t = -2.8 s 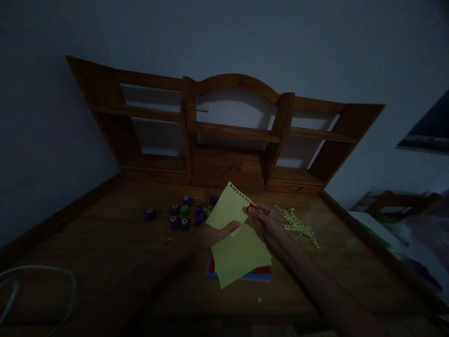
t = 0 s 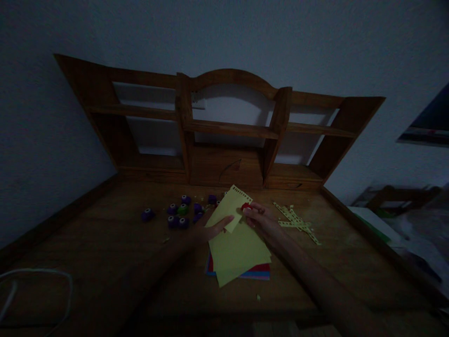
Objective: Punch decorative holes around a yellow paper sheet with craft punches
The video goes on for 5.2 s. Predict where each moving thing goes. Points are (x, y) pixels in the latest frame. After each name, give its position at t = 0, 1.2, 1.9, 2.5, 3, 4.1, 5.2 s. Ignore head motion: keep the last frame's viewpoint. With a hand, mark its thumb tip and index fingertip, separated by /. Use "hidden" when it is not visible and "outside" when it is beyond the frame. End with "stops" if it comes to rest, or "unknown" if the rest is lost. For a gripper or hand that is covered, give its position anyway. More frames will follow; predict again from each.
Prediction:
red craft punch: (246, 208) (248, 209) (255, 200) (247, 203) (244, 208) stops
right hand: (244, 211)/(245, 209) (244, 210)/(246, 211) (258, 200)/(254, 198) (247, 207)/(245, 204) (241, 213)/(242, 210) stops

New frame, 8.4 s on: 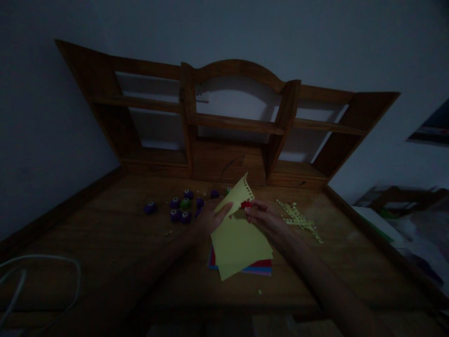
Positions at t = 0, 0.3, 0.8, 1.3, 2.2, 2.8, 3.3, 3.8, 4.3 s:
yellow paper sheet with punched edge: (236, 198) (236, 198) (234, 196) (235, 196) (233, 191) (234, 194) (231, 193) (229, 191) (234, 201)
red craft punch: (246, 205) (247, 206) (247, 206) (247, 205) (248, 202) (248, 202) (249, 202) (252, 199) (255, 199)
left hand: (232, 204)/(234, 206) (232, 204)/(232, 206) (231, 204)/(232, 206) (231, 204)/(233, 204) (225, 200)/(223, 190) (224, 196)/(223, 195) (223, 197)/(223, 193) (223, 197)/(224, 193) (230, 204)/(234, 191)
right hand: (247, 211)/(248, 205) (248, 211)/(248, 205) (248, 213)/(249, 206) (249, 210)/(250, 204) (247, 210)/(253, 196) (248, 210)/(255, 196) (248, 209)/(256, 196) (250, 207)/(260, 195) (253, 206)/(262, 193)

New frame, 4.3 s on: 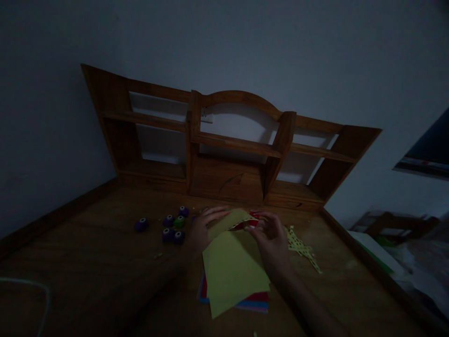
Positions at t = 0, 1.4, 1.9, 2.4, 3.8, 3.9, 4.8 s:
yellow paper sheet with punched edge: (231, 222) (232, 227) hidden hidden (230, 221) (229, 220) (225, 230)
red craft punch: (253, 222) (246, 231) (247, 233) (246, 233) (242, 231) (243, 232) (254, 219)
left hand: (227, 226)/(232, 212) (229, 235)/(237, 233) unknown
right hand: (251, 229)/(260, 216) (247, 241)/(248, 229) (247, 243)/(250, 232) (246, 244)/(249, 232) (244, 244)/(242, 232) (244, 243)/(243, 232) (253, 222)/(255, 215)

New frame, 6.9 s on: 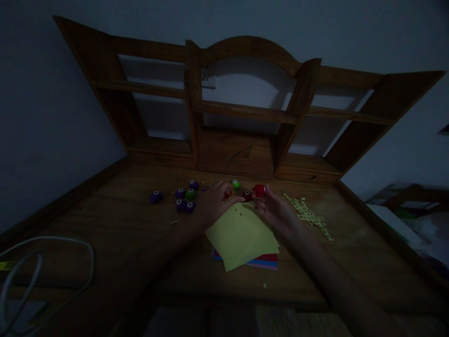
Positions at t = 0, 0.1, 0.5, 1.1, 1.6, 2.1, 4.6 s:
yellow paper sheet with punched edge: (233, 230) (233, 231) (231, 236) (231, 239) (229, 236) (239, 179) (239, 196)
red craft punch: (260, 191) (264, 189) (251, 211) (249, 217) (250, 219) (271, 188) (253, 197)
left hand: (242, 200)/(235, 193) (241, 206)/(231, 198) (238, 226)/(234, 206) (238, 231)/(239, 211) (241, 210)/(240, 195) (248, 205)/(254, 208) (243, 199)/(244, 196)
right hand: (267, 187)/(258, 190) (270, 185)/(261, 189) (255, 209)/(252, 208) (253, 217)/(246, 214) (254, 218)/(248, 214) (279, 188)/(272, 185) (255, 198)/(255, 194)

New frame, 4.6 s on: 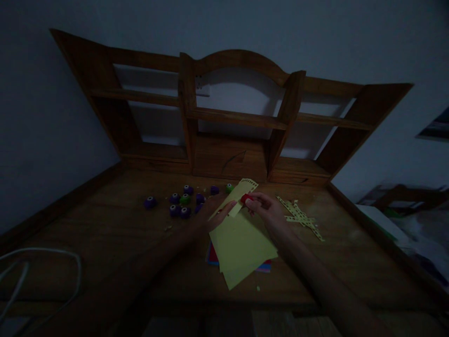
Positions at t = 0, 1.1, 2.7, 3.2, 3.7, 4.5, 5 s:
yellow paper sheet with punched edge: (233, 199) (234, 204) hidden hidden (228, 194) (222, 188) (221, 186)
red craft punch: (246, 200) (246, 203) (244, 204) (246, 202) (248, 199) (253, 200) (257, 199)
right hand: (248, 202)/(248, 197) (244, 208)/(247, 201) (241, 211)/(245, 203) (247, 205)/(248, 199) (250, 201)/(250, 195) (260, 197)/(251, 196) (263, 195)/(257, 196)

